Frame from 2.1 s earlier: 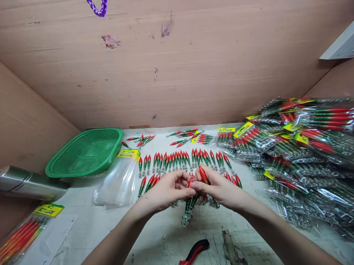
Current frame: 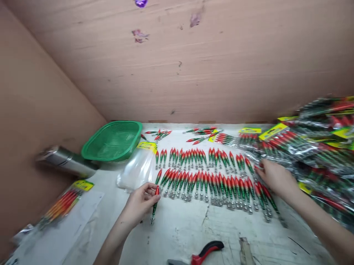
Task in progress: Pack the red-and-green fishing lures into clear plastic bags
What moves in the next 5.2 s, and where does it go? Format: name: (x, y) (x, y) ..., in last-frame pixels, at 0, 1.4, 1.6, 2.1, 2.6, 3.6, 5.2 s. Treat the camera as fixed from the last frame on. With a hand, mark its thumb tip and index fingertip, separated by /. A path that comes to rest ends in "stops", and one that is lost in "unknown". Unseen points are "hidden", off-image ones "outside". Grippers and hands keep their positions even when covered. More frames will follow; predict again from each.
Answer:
red-and-green fishing lure: (155, 202) (177, 137) stops
red-and-green fishing lure: hidden hidden hidden (193, 130) (199, 135) (190, 143) (183, 139)
red-and-green fishing lure: hidden hidden hidden (217, 129) (230, 131) (194, 141) (187, 140)
left hand: (164, 196)/(160, 191) (181, 130)/(178, 128) (187, 130)/(184, 128) (197, 126)/(196, 124) (201, 135)/(198, 131) (192, 145)/(190, 138) (186, 132)/(183, 130)
right hand: (255, 167)/(258, 170) (192, 142)/(191, 138) (194, 141)/(193, 137) (215, 128)/(214, 126) (231, 123)/(231, 121) (190, 141)/(190, 138) (189, 132)/(191, 132)

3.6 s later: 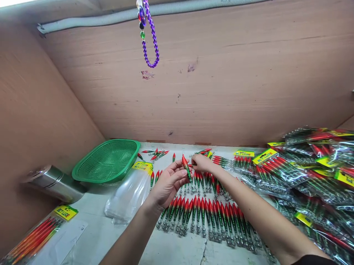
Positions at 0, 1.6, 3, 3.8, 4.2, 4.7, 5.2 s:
red-and-green fishing lure: (187, 168) (180, 159) hidden (180, 159) stops
red-and-green fishing lure: (191, 163) (185, 160) hidden (185, 160) stops
red-and-green fishing lure: hidden hidden (200, 149) (209, 172) (203, 178) (182, 174) (175, 153)
red-and-green fishing lure: hidden hidden (223, 146) (224, 176) (223, 180) (204, 168) (189, 158)
left hand: (189, 171)/(187, 162) (184, 154)/(180, 151) (200, 148)/(199, 148) (207, 174)/(210, 165) (200, 181)/(201, 174) (185, 180)/(183, 172) (178, 155)/(177, 153)
right hand: (187, 163)/(187, 160) (186, 154)/(188, 153) (214, 148)/(214, 146) (222, 168)/(218, 165) (220, 174)/(219, 169) (203, 163)/(204, 163) (186, 151)/(187, 151)

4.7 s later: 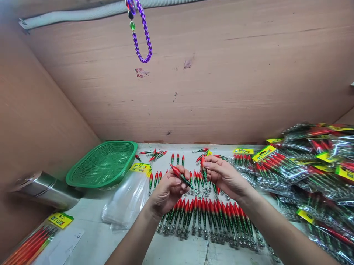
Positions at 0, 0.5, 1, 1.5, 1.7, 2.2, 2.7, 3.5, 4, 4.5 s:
red-and-green fishing lure: (181, 177) (173, 154) (191, 157) (189, 159) (189, 159) (189, 159) (189, 159) (189, 159) (189, 159) hidden
red-and-green fishing lure: (204, 170) (188, 158) (191, 159) (194, 159) (194, 159) (194, 159) (194, 159) (194, 159) (194, 159) hidden
red-and-green fishing lure: hidden hidden (217, 185) (217, 185) (218, 180) (220, 179) (230, 182) (204, 166) (168, 153) hidden
red-and-green fishing lure: hidden hidden (199, 151) (199, 151) (201, 152) (237, 152) (247, 181) (260, 175) (200, 157) (194, 160)
left hand: (184, 182)/(182, 174) (176, 155)/(175, 153) (193, 155)/(190, 153) (214, 173)/(212, 174) (224, 185)/(218, 184) (223, 180)/(219, 183) (236, 179)/(229, 183) (207, 165)/(203, 168) (173, 148)/(171, 147) (183, 152)/(181, 149)
right hand: (203, 163)/(204, 164) (185, 151)/(186, 151) (200, 156)/(201, 152) unknown

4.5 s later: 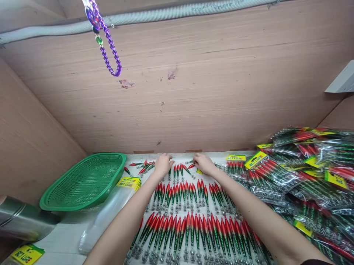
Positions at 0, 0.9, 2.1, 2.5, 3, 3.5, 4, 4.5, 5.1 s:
red-and-green fishing lure: hidden (200, 156) (198, 166) (195, 171) (194, 171) hidden hidden hidden (194, 172)
red-and-green fishing lure: hidden hidden hidden hidden hidden (150, 156) (159, 173) stops
red-and-green fishing lure: hidden hidden hidden hidden hidden (178, 173) (174, 168) (190, 174) (208, 187)
red-and-green fishing lure: hidden hidden hidden hidden hidden hidden hidden (148, 162) (159, 180)
left hand: (175, 162)/(172, 159) (187, 152)/(187, 152) unknown
right hand: (190, 164)/(190, 160) (195, 159)/(194, 155) (191, 160)/(191, 158) (191, 166)/(193, 163) (192, 170)/(194, 169) (174, 168)/(176, 170) (170, 172)/(176, 168) (191, 176)/(187, 170) (209, 187)/(207, 178)

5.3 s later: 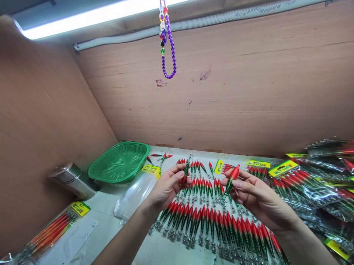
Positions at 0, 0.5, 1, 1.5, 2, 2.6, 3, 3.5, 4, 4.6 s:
red-and-green fishing lure: (231, 180) (221, 264) outside outside outside outside outside outside outside outside
red-and-green fishing lure: (186, 170) (203, 253) outside outside outside outside outside outside outside outside
left hand: (187, 173)/(188, 168) (214, 264)/(214, 252) outside outside outside outside outside outside outside outside
right hand: (231, 181)/(226, 174) outside outside outside outside outside outside outside outside outside

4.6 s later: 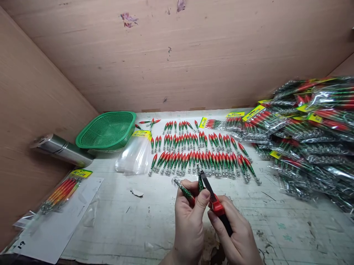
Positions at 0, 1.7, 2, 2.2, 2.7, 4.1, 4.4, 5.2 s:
red-and-black pliers: (217, 206) (221, 209) (220, 209) (222, 209) (220, 209) (227, 207) (218, 212) hidden
red-and-green fishing lure: (201, 183) hidden hidden (197, 189) (199, 185) (192, 186) (170, 175) (199, 171)
red-and-green fishing lure: (186, 193) hidden hidden (191, 183) (185, 193) (178, 184) (156, 179) (184, 167)
right hand: (213, 213)/(209, 216) (220, 219)/(217, 216) (219, 217)/(217, 216) (219, 217)/(215, 216) (216, 218)/(212, 215) (222, 216)/(217, 213) (218, 221)/(221, 214) (199, 182)/(194, 178)

